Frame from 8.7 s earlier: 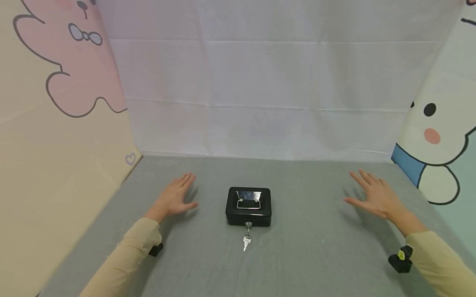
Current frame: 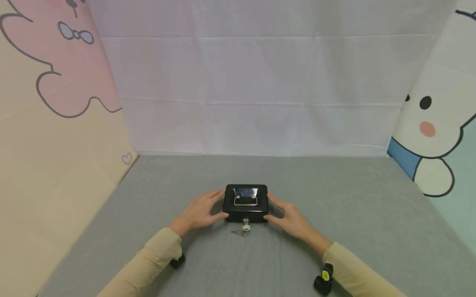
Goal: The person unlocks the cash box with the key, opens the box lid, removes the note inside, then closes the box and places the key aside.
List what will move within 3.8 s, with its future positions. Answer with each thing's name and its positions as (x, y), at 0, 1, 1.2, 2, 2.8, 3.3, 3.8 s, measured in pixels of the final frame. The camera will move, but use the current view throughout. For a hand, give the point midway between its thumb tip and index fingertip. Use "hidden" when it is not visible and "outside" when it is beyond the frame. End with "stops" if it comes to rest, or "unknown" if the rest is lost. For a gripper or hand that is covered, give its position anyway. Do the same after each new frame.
left hand: (225, 202) (225, 198) (225, 196) (225, 192) (223, 181) (222, 179) (223, 177)
right hand: (264, 205) (265, 202) (265, 200) (265, 194) (266, 179) (267, 175) (265, 175)

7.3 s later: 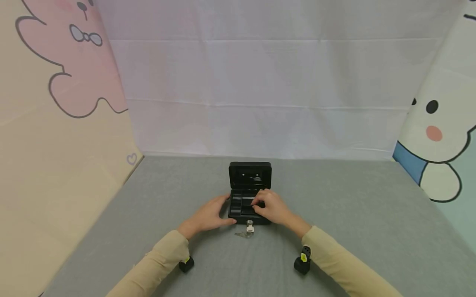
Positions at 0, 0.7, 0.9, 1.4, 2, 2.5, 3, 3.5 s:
black coin tray: (250, 205) (251, 202) (251, 199) (260, 194) (282, 193) (301, 192) (311, 187) (312, 185)
right hand: (251, 206) (252, 204) (253, 202) (263, 198) (286, 197) (304, 196) (312, 192) (313, 189)

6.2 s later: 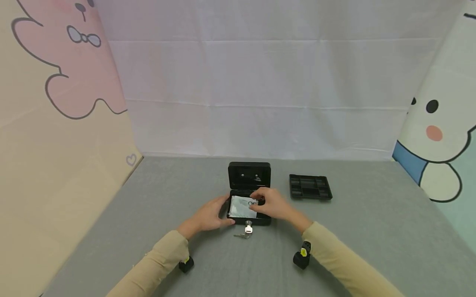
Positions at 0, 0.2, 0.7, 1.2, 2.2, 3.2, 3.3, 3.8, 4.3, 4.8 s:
folded green banknote: (243, 207) (243, 207) (243, 206) (244, 206) (251, 201) (287, 202) (290, 204) (298, 217) (289, 215) (284, 216)
right hand: (248, 203) (246, 203) (245, 204) (248, 199) (257, 192) (294, 192) (297, 194) (302, 205) (291, 203) (286, 205)

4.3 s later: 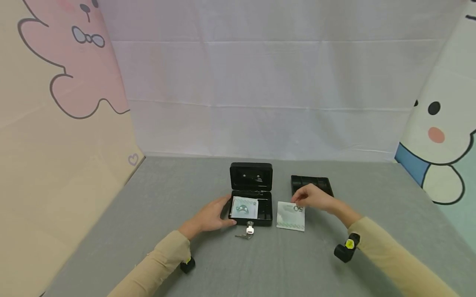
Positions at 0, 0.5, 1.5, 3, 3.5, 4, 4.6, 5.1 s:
folded green banknote: (245, 208) (245, 208) (245, 208) (245, 208) (245, 207) (246, 207) (249, 202) (259, 197)
right hand: (293, 204) (287, 205) (286, 199) (244, 205) (247, 202) (249, 200) (254, 193) (264, 188)

